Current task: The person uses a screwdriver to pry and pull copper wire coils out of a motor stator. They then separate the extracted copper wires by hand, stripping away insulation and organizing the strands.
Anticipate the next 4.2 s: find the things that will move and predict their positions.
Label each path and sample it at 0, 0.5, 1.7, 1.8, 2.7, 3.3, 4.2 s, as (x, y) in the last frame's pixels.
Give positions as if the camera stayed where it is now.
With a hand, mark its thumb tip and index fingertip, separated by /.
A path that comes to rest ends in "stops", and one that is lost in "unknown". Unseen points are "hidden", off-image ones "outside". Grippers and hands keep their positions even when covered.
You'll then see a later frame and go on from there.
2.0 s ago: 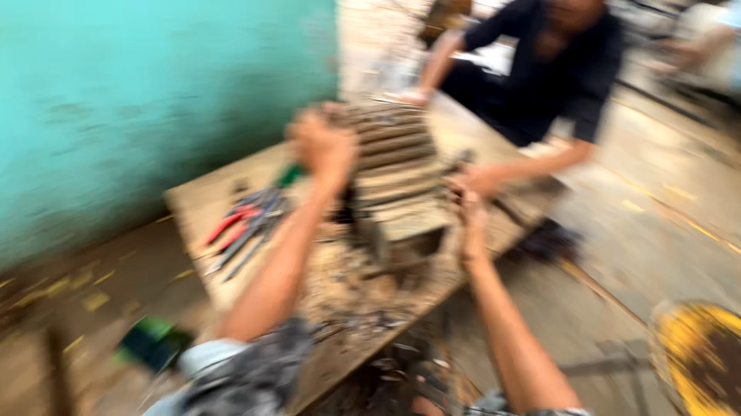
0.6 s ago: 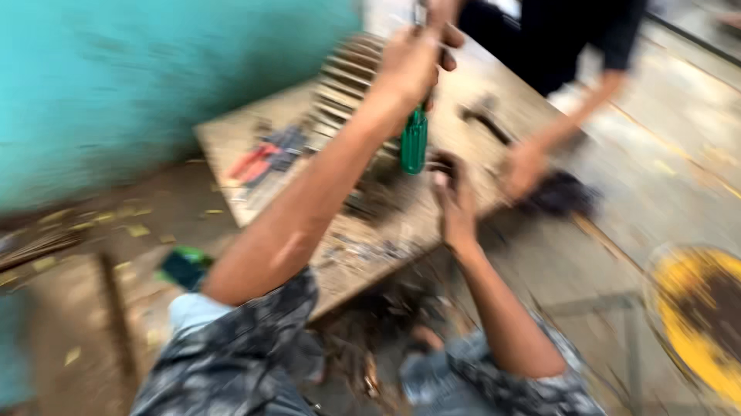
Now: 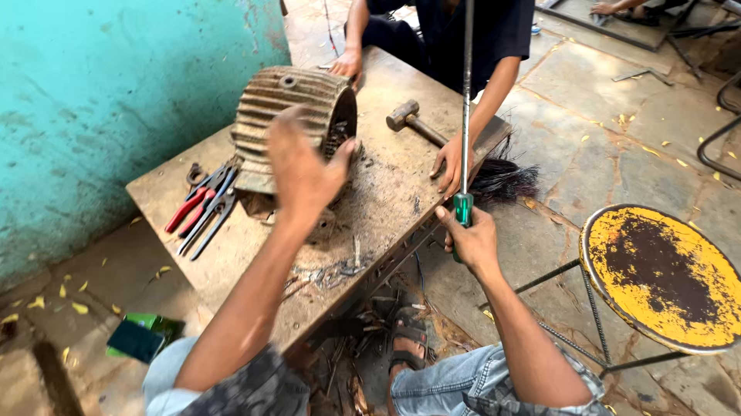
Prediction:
ribbed metal motor stator: (295, 127) (301, 139) (303, 147) (302, 147) (299, 149) stops
long green-handled screwdriver: (465, 133) (372, 53) (392, 240) (398, 254) (367, 277) (359, 284) (353, 292)
left hand: (357, 147)/(305, 109) (321, 193)/(223, 181) (277, 204)/(213, 166) (275, 203)/(214, 167) (277, 201)/(223, 162) stops
right hand: (439, 211)/(447, 224) (385, 138)/(387, 114) (400, 311)/(412, 312) (404, 320)/(418, 332) (385, 324)/(397, 340) (375, 325)/(377, 349) (365, 332)/(363, 358)

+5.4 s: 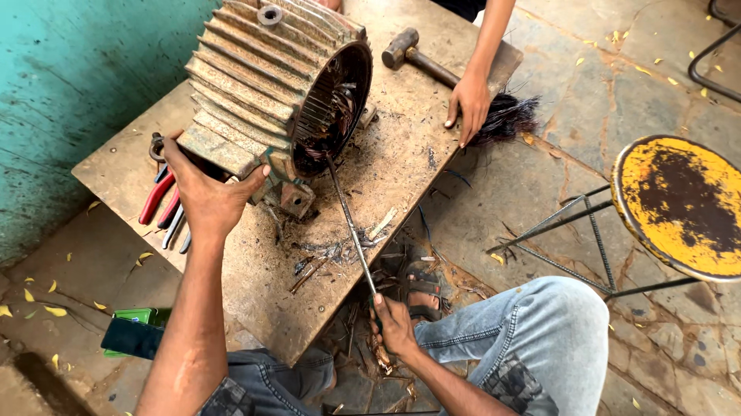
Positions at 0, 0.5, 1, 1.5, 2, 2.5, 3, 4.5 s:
ribbed metal motor stator: (278, 102) (275, 107) (264, 96) (259, 97) (260, 101) (255, 102) (258, 100) (265, 99)
long green-handled screwdriver: (361, 257) (361, 251) (363, 244) (376, 273) (403, 142) (398, 132) stops
left hand: (268, 167)/(172, 133) (270, 171)/(188, 136) (263, 176)/(171, 168) (253, 160)/(165, 132) (257, 168)/(157, 153) (204, 153)/(144, 161) (197, 148)/(143, 146) (339, 62)/outside
right hand: (377, 294)/(374, 317) (378, 287)/(373, 309) (383, 284)/(379, 306) (390, 302)/(381, 327) (417, 179)/(430, 178) (338, 13)/(323, 31) (328, 42)/(324, 28) (295, 169)/(298, 134)

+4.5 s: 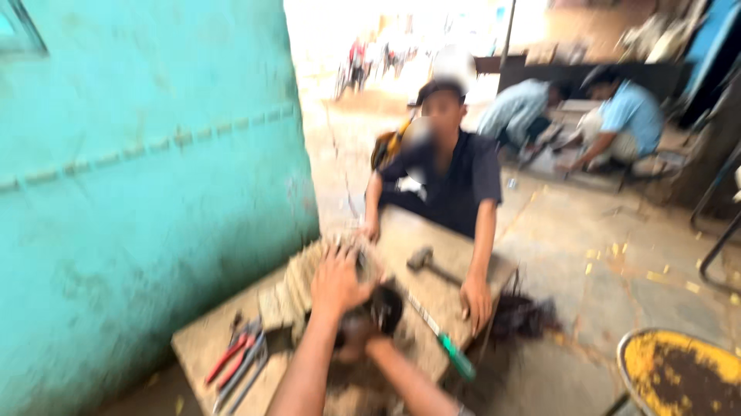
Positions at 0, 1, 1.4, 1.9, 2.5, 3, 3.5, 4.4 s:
ribbed metal motor stator: (330, 295) (334, 302) (335, 309) (334, 307) (333, 304) (339, 301) (339, 308) (339, 308)
U-shaped copper wire coil: hidden hidden hidden outside (558, 394) (563, 366) (545, 367) (517, 361)
left hand: (380, 281)/(354, 241) (382, 305)/(352, 252) (380, 309)/(352, 258) unknown
right hand: (335, 347)/(342, 321) (335, 373)/(340, 363) (338, 379)/(340, 374) outside (567, 373)/(576, 393) (610, 350)/(594, 379) (585, 348)/(574, 380) (559, 334)/(557, 363)

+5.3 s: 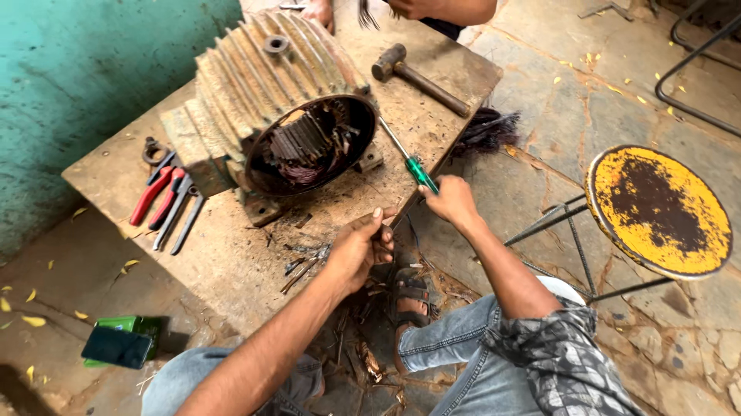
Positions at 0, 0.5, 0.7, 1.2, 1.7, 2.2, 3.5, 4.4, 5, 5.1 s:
long green-handled screwdriver: (402, 150) (461, 242) (465, 247) (356, 270) (355, 272) (355, 264) (352, 255) (351, 273) (231, 231) (236, 219)
left hand: (379, 211)/(398, 213) (372, 212)/(388, 223) (380, 218)/(389, 225) (349, 239)/(346, 249) (342, 242)/(340, 250) (341, 239)/(337, 239) (344, 236)/(342, 239) (341, 261)/(338, 265) (208, 210)/(202, 203) (219, 209)/(215, 201)
right hand: (421, 187)/(436, 190) (442, 262)/(440, 260) (416, 311)/(422, 297) (369, 346)/(376, 337) (381, 342)/(392, 332) (374, 327)/(380, 318) (372, 313)/(381, 315) (367, 351)/(385, 349) (261, 305)/(278, 292) (253, 286)/(272, 278)

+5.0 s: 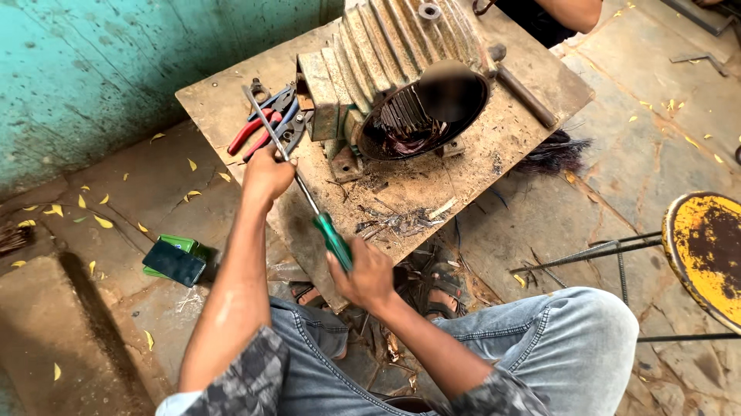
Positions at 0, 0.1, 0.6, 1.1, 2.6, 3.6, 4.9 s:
ribbed metal motor stator: (399, 81) (399, 81) (399, 81) (380, 76) (381, 78) (371, 72) (371, 72)
U-shaped copper wire coil: hidden hidden hidden hidden (553, 286) (557, 228) (615, 240)
left hand: (295, 159)/(288, 152) (300, 161)/(294, 154) (294, 153)/(293, 142) (465, 62)/(444, 2) (498, 54)/(474, 18) (487, 269)/(488, 265) (573, 172)/(567, 166)
right hand: (331, 254)/(347, 246) (323, 237)/(339, 234) (387, 150)/(401, 136) (368, 138)/(385, 160) (611, 259)/(595, 298) (611, 201)/(596, 242) (670, 237)/(635, 255)

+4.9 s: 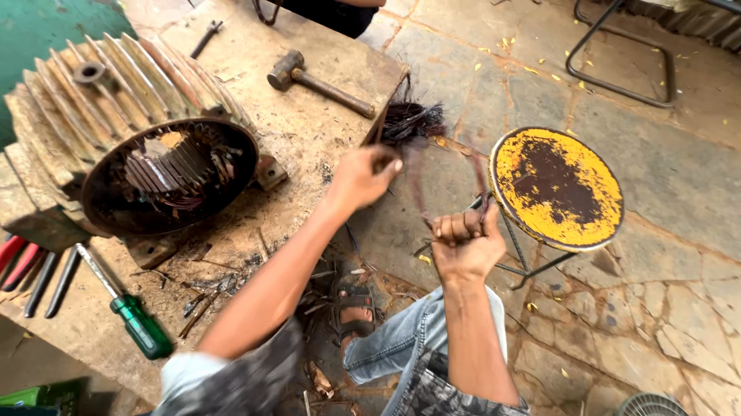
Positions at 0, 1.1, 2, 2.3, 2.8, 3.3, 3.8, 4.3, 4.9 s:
U-shaped copper wire coil: (457, 225) (293, 309) (312, 331) (317, 323) (317, 324) (277, 347) (276, 367) (267, 347) (276, 359)
left hand: (398, 168)/(395, 160) (244, 296)/(243, 283) (277, 313)/(274, 293) (282, 316)/(286, 290) (284, 317)/(295, 291) (223, 311)/(245, 320) (220, 307)/(234, 325) (208, 309)/(231, 323) (223, 302)/(242, 314)
right hand: (503, 204)/(477, 236) (343, 246)/(299, 271) (350, 246)/(336, 265) (359, 242)/(342, 258) (358, 243)/(338, 260) (327, 272)/(310, 274) (334, 313)/(323, 310) (314, 289)/(310, 277) (315, 304)/(307, 306)

